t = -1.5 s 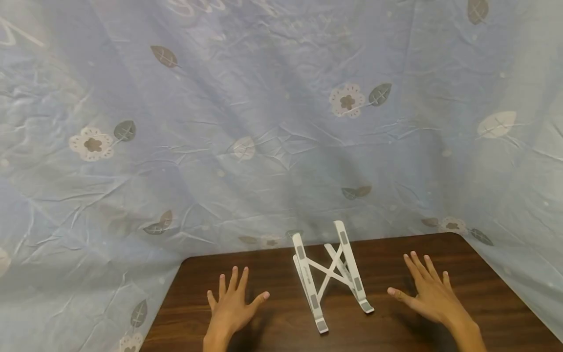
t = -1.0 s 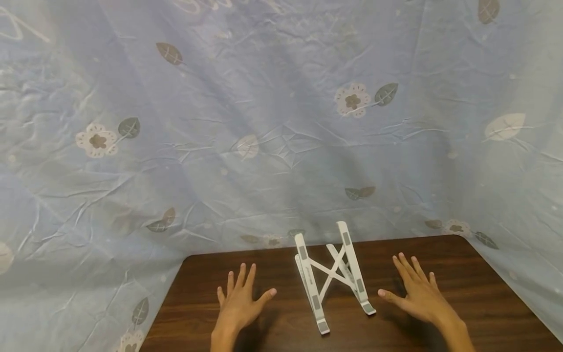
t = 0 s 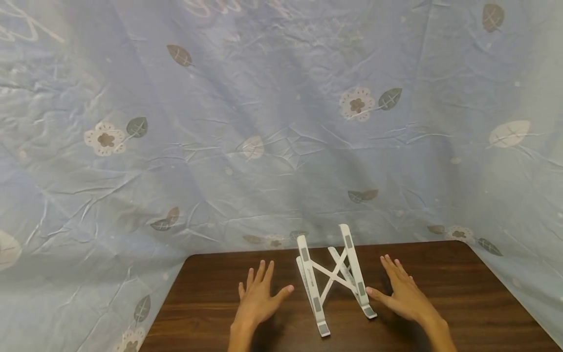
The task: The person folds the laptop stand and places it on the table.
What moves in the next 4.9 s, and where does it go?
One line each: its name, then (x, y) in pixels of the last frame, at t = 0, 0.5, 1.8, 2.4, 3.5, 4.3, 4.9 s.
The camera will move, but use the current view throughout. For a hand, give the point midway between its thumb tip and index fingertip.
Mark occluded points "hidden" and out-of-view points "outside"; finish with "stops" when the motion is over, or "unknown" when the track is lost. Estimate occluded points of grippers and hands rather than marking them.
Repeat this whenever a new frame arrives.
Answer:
left hand: (274, 269) (282, 266) (296, 271) (299, 274) (301, 275) stops
right hand: (362, 268) (357, 264) (345, 262) (345, 263) (346, 266) (345, 267) (342, 269)

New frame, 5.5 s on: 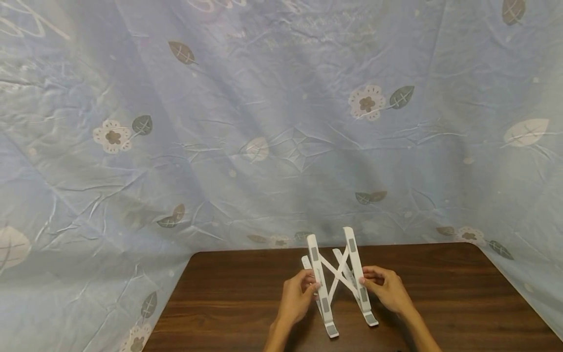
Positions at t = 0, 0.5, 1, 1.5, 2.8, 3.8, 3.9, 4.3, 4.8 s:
left hand: (310, 274) (312, 274) (315, 274) (319, 275) (323, 275) (322, 274) (322, 274) (319, 269) (315, 251)
right hand: (348, 270) (344, 273) (340, 274) (337, 276) (334, 277) (335, 279) (335, 280) (338, 290) (343, 305)

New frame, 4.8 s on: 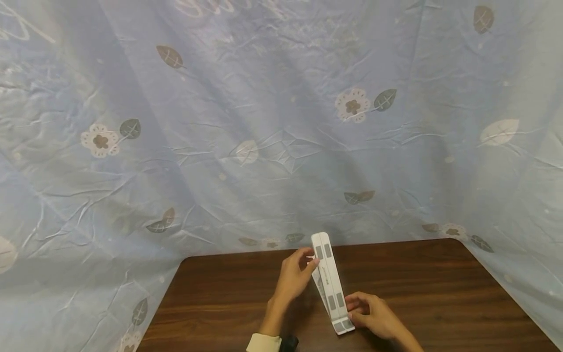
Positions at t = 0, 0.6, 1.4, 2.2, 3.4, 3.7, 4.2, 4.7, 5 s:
left hand: (307, 251) (308, 231) (311, 233) (306, 236) (292, 246) (291, 249) (288, 251) (282, 250) (283, 258)
right hand: (335, 303) (339, 313) (340, 314) (344, 306) (347, 290) (348, 287) (346, 281) (350, 290) (350, 294)

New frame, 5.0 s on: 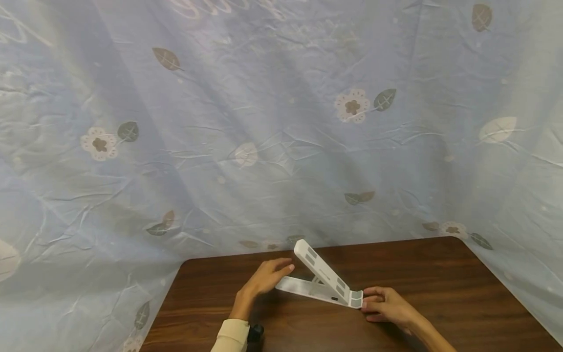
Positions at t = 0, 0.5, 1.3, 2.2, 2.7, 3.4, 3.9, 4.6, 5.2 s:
white folding laptop stand: (324, 278) (324, 279) (325, 283) (325, 286) (324, 291) (325, 296) (328, 298) stops
left hand: (284, 259) (287, 270) (285, 284) (285, 298) (287, 313) (294, 333) (301, 348) outside (296, 317)
right hand: (352, 294) (351, 292) (350, 284) (349, 271) (345, 267) (339, 264) (334, 263) (328, 262) (341, 270)

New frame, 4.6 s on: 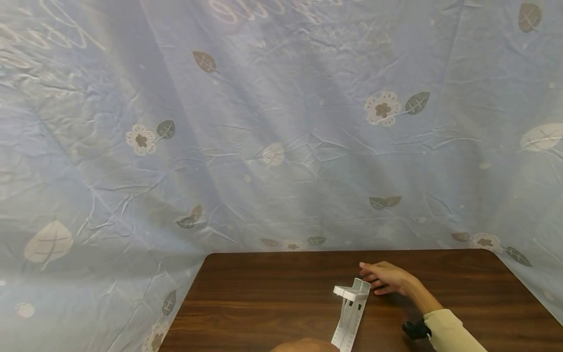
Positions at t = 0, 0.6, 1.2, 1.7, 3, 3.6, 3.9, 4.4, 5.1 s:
left hand: outside (317, 317) (332, 320) (335, 330) (341, 337) (333, 302) (333, 293) (336, 286) (344, 286)
right hand: (349, 265) (363, 275) (363, 274) (361, 271) (360, 269) (370, 278) (364, 282) (356, 286) (349, 288)

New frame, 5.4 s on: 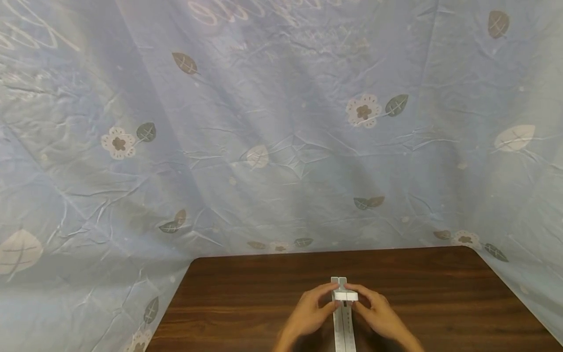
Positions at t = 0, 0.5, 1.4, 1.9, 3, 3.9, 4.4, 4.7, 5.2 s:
white folding laptop stand: (343, 305) (343, 305) (343, 305) (343, 303) (342, 296) (342, 289) (342, 292) (343, 297) (342, 297)
left hand: (328, 287) (327, 288) (327, 287) (328, 285) (329, 282) (326, 276) (327, 279) (329, 281) (320, 271)
right hand: (336, 288) (336, 289) (334, 288) (333, 287) (332, 282) (331, 276) (332, 278) (333, 279) (340, 277)

